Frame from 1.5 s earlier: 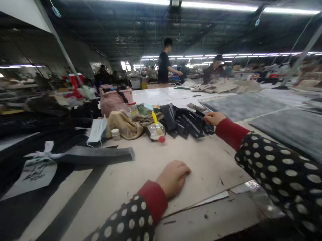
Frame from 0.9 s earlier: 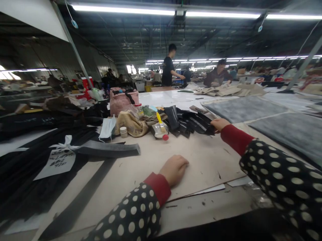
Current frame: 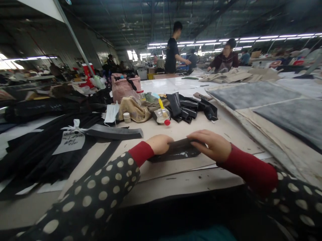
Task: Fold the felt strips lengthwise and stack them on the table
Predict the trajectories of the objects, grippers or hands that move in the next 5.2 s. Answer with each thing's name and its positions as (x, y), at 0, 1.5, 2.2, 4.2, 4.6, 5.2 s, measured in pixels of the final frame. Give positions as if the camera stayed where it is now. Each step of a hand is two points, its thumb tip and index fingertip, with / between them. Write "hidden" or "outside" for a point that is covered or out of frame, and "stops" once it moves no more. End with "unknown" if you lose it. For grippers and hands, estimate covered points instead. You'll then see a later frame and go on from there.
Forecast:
black felt strip: (177, 149) (178, 153) (177, 154) (173, 154) (174, 156) (176, 154)
left hand: (169, 146)/(174, 147) (172, 152)/(174, 151) (177, 160)/(177, 150) unknown
right hand: (193, 144)/(187, 140) (184, 149)/(184, 151) (179, 162)/(176, 150) (177, 158)/(172, 151) (178, 162)/(172, 152) (194, 162)/(188, 146)

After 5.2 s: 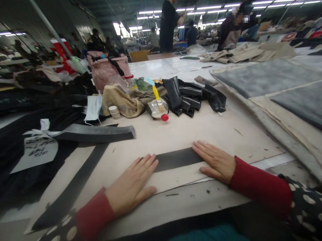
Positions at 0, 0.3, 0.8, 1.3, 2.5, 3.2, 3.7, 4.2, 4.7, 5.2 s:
black felt strip: (176, 159) (174, 158) (181, 156) (188, 156) (183, 95) stops
black felt strip: (216, 99) (216, 99) (216, 99) (216, 99) (224, 91) (182, 139) (168, 155) (180, 160) stops
left hand: (154, 188)/(159, 163) (147, 170)/(152, 159) (162, 165)/(165, 154) (165, 157)/(164, 154) (165, 140)/(169, 139) (169, 142)/(171, 134) (168, 153)/(175, 141) (172, 152)/(179, 150) (172, 157)/(174, 157) (172, 164)/(175, 160)
right hand: (199, 169)/(191, 149) (205, 159)/(195, 146) (205, 157)/(200, 150) (217, 161)/(213, 162) (234, 88)/(235, 93) (203, 140)/(199, 140) (177, 198)/(169, 187) (189, 154)/(183, 147) (191, 154)/(184, 153) (188, 156)/(186, 157)

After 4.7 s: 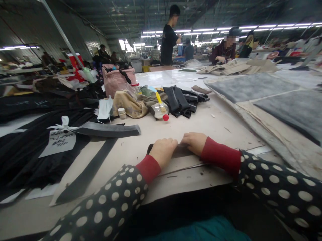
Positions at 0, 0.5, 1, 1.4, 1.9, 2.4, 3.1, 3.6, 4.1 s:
black felt strip: (180, 150) (180, 150) (179, 151) (180, 151) (178, 151) (182, 150) (181, 149) (190, 149) (196, 117)
left hand: (172, 146)/(174, 148) (173, 153)/(175, 151) (179, 161)/(178, 148) (173, 165)/(171, 150) (162, 169)/(163, 153) (187, 172)/(185, 152) (155, 159)/(156, 156) (179, 148)/(180, 149) (177, 125)/(182, 114)
right hand: (188, 145)/(182, 146) (186, 147)/(184, 149) (180, 159)/(177, 146) (189, 160)/(184, 144) (198, 158)/(193, 143) (188, 162)/(181, 148) (208, 148)/(200, 144) (204, 148)/(202, 148) (216, 122)/(211, 124)

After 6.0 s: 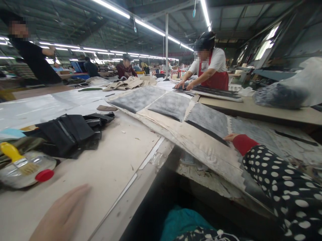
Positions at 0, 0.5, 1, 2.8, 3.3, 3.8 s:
gray-edged black felt strip: (206, 131) (206, 131) (206, 131) outside outside hidden
left hand: (83, 204)/(88, 190) (84, 202)/(89, 190) (85, 200)/(90, 190) (88, 208)/(95, 198) (87, 207)/(95, 197) outside

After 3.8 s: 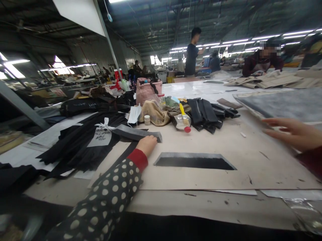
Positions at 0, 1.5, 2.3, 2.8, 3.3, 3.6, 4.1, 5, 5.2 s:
gray-edged black felt strip: (136, 133) (134, 139) (133, 144) (127, 156) (113, 184) (179, 189) (194, 155) (193, 160) (193, 160)
stack of gray-edged felt strips: (136, 135) (132, 141) (132, 147) (135, 141) (139, 144) stops
right hand: (253, 129)/(250, 123) (163, 145)/(163, 144) (154, 150)/(157, 146) (152, 149)/(156, 147) (159, 168)/(159, 181) (202, 191)/(203, 194) (227, 155)/(226, 158) (221, 161)/(225, 163) (221, 161)/(226, 164)

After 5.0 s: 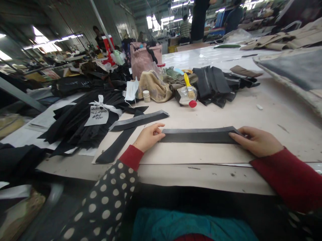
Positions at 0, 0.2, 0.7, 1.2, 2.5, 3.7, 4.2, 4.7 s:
left hand: (165, 135)/(165, 127) (164, 136)/(167, 128) (165, 135)/(167, 136) (165, 135)/(168, 136) (213, 137)/(215, 140) (227, 139)/(238, 142) (230, 141)/(239, 142) (229, 140)/(239, 139)
right hand: (230, 135)/(234, 138) (230, 136)/(235, 139) (230, 136)/(235, 140) (230, 136)/(236, 140) (236, 139)/(229, 136) (242, 139)/(236, 137) (243, 139)/(236, 137) (239, 136)/(241, 137)

